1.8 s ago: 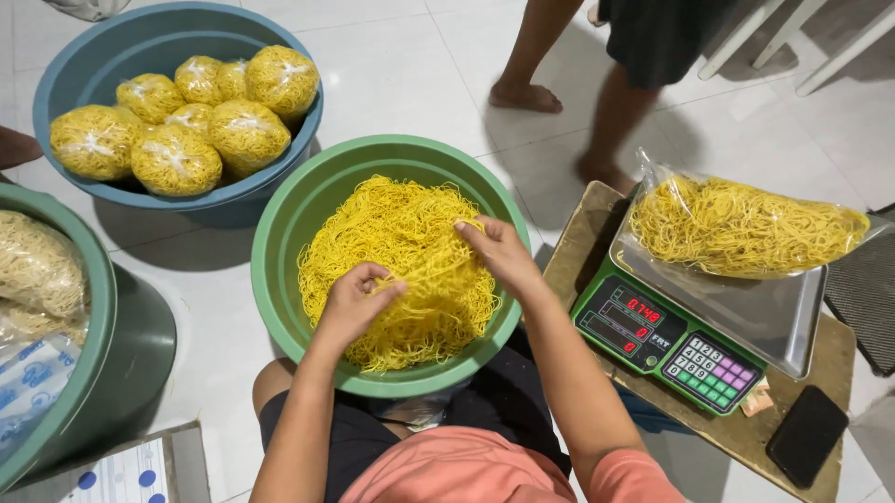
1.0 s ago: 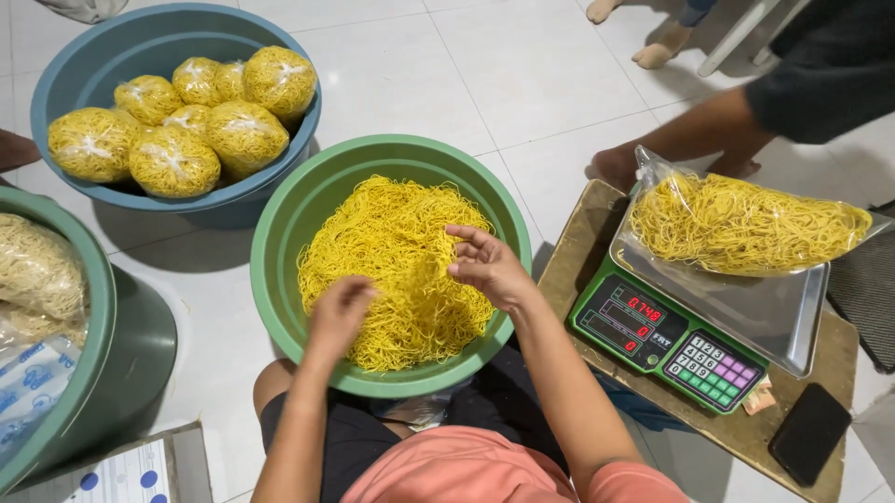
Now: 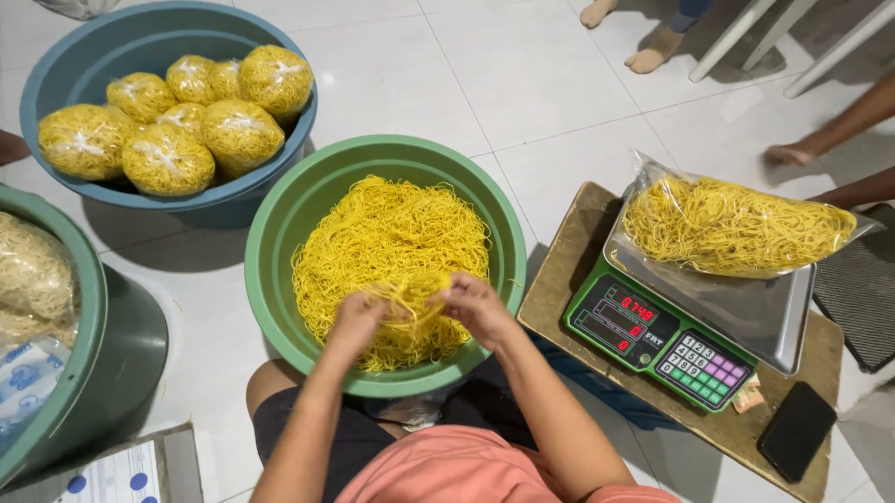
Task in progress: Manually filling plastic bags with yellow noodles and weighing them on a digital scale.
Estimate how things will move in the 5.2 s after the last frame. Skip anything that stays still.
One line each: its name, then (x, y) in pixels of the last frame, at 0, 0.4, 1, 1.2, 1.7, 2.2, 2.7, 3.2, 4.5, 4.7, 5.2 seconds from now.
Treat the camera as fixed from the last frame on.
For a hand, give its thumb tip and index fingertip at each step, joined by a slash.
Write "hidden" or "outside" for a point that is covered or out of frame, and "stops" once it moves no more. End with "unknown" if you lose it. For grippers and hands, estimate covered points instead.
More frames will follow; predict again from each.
left hand: (390, 305)/(392, 313) (263, 291)/(265, 277) (433, 315)/(429, 291) (421, 311)/(417, 303) (285, 294)/(284, 295) (270, 296)/(264, 286) (393, 316)/(389, 300) (337, 306)/(335, 297) (424, 305)/(423, 297) (374, 297)/(378, 295) (240, 323)/(241, 323)
right hand: (442, 290)/(443, 288) (476, 270)/(478, 272) (435, 295)/(441, 285) (432, 299)/(436, 288) (522, 256)/(524, 256) (513, 253)/(519, 231) (420, 317)/(416, 299) (482, 265)/(477, 260) (437, 306)/(441, 290) (469, 284)/(470, 269) (555, 271)/(563, 263)

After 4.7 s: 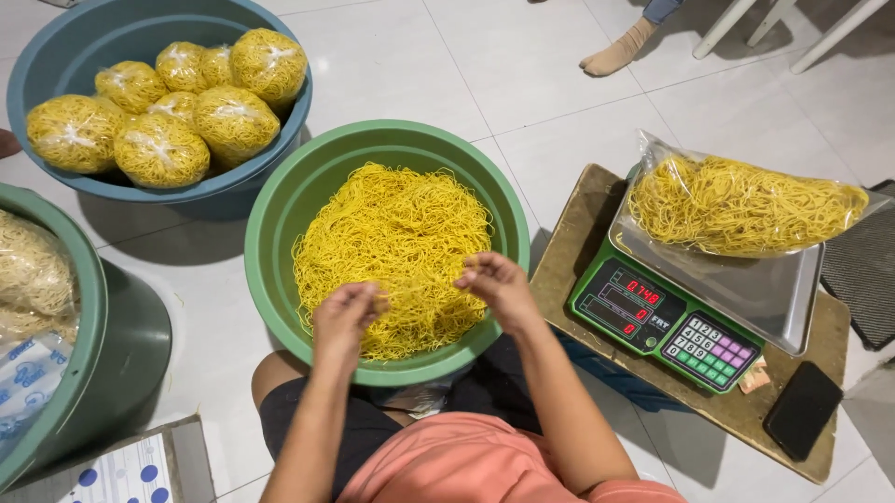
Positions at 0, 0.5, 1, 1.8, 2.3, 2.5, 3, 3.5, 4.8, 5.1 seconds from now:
left hand: (370, 289)/(374, 286) (235, 318)/(236, 318) (267, 309)/(262, 306) (382, 308)/(384, 302) (263, 309)/(258, 303) (250, 315)/(242, 306) (425, 313)/(431, 306) (388, 293)/(390, 295) (357, 302)/(353, 290) (381, 293)/(341, 253)
right hand: (466, 274)/(466, 258) (552, 258)/(560, 250) (491, 268)/(499, 248) (435, 285)/(434, 283) (538, 242)/(541, 239) (539, 248)/(540, 246) (435, 300)/(435, 293) (460, 277)/(455, 275) (487, 274)/(488, 262) (448, 293)/(447, 284)

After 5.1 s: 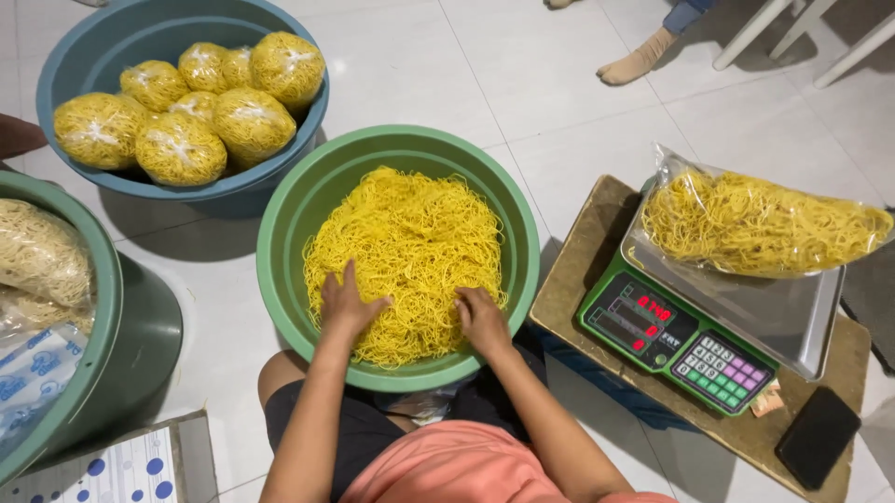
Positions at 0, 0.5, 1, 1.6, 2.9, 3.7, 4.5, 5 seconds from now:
left hand: (391, 300)/(354, 258) (420, 360)/(422, 340) (363, 295)/(366, 272) (412, 281)/(415, 247) (403, 254)/(410, 244) (330, 289)/(329, 281) (429, 334)/(425, 333) (359, 328)/(351, 342)
right hand: (458, 303)/(457, 292) (427, 305)/(430, 278) (455, 239)/(457, 231) (475, 244)/(459, 231) (484, 258)/(474, 232) (565, 241)/(573, 225) (432, 323)/(427, 297) (490, 284)/(498, 269)

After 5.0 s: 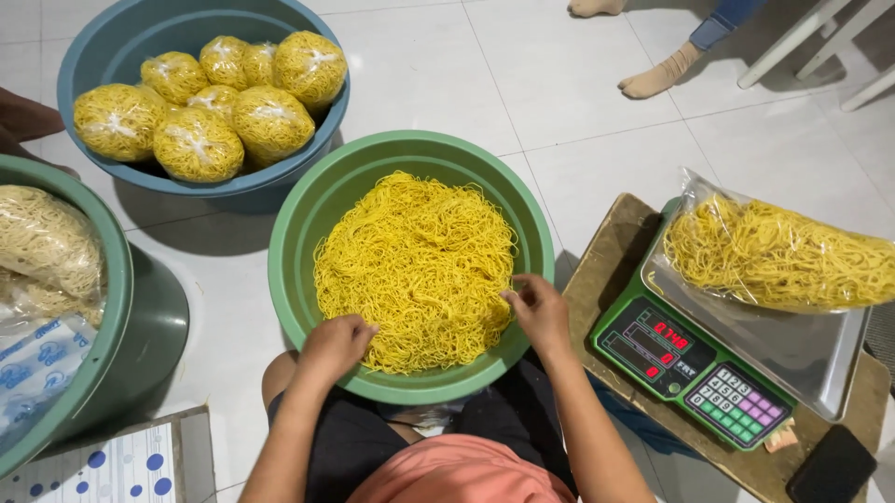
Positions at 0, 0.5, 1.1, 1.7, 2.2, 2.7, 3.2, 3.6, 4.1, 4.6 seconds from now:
loose yellow noodles: (414, 272) (427, 268) (426, 259) (421, 270) stops
left hand: (371, 332)/(362, 345) (365, 227)/(350, 227) (424, 238)/(405, 211) (439, 331)/(443, 299) (392, 293)/(404, 274) (364, 270)/(356, 252) (375, 264)/(365, 258) (361, 280)/(364, 278) (274, 255)/(274, 256) (319, 265)/(316, 260)
right hand: (506, 295)/(514, 279) (498, 307)/(496, 303) (501, 302)/(498, 298) (427, 261)/(461, 226) (455, 276)/(480, 235) (492, 227)/(490, 218) (389, 272)/(391, 279) (435, 274)/(431, 272) (535, 252)/(515, 253) (499, 262)/(506, 242)

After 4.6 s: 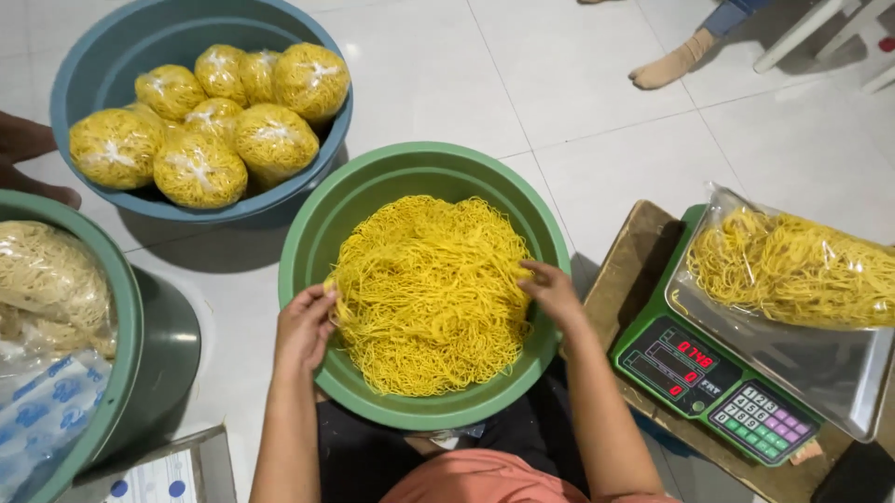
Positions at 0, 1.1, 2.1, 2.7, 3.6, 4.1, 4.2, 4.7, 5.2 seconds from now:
left hand: (330, 294)/(326, 289) (410, 320)/(411, 323) (427, 320)/(428, 319) (406, 316)/(411, 314) (307, 343)/(304, 323) (335, 331)/(352, 311) (333, 334)/(355, 314) (333, 329)/(349, 312) (429, 301)/(407, 269)
right hand: (514, 284)/(521, 262) (431, 354)/(427, 350) (431, 346)/(425, 325) (445, 328)/(456, 313) (530, 284)/(533, 272) (461, 231)/(490, 195) (427, 235)/(461, 184) (444, 324)/(436, 285) (447, 360)/(430, 308)

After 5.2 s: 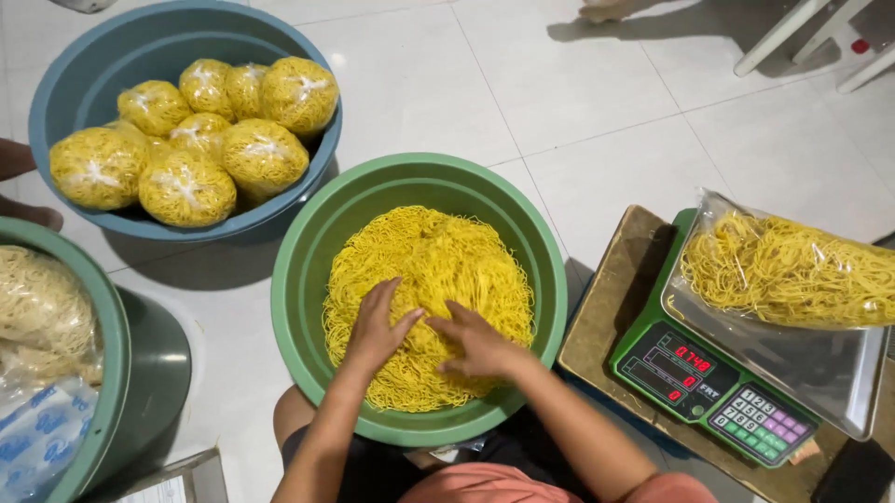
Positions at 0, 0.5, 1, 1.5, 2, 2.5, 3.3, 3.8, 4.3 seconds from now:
loose yellow noodles: (428, 306) (427, 299) (426, 299) (446, 254) (418, 299) (404, 292) (409, 297) stops
left hand: (422, 311)/(399, 278) (424, 322)/(397, 264) (407, 340)/(404, 286) (370, 290)/(362, 232) (329, 334)/(332, 300) (342, 341)/(324, 312) (331, 338)/(331, 327) stops
right hand: (442, 371)/(424, 319) (459, 266)/(494, 231) (470, 337)/(478, 295) (486, 302)/(506, 271) (517, 326)/(505, 311) (431, 269)/(432, 215) (462, 275)/(490, 217) (454, 206)/(463, 201) (436, 313)/(435, 294)

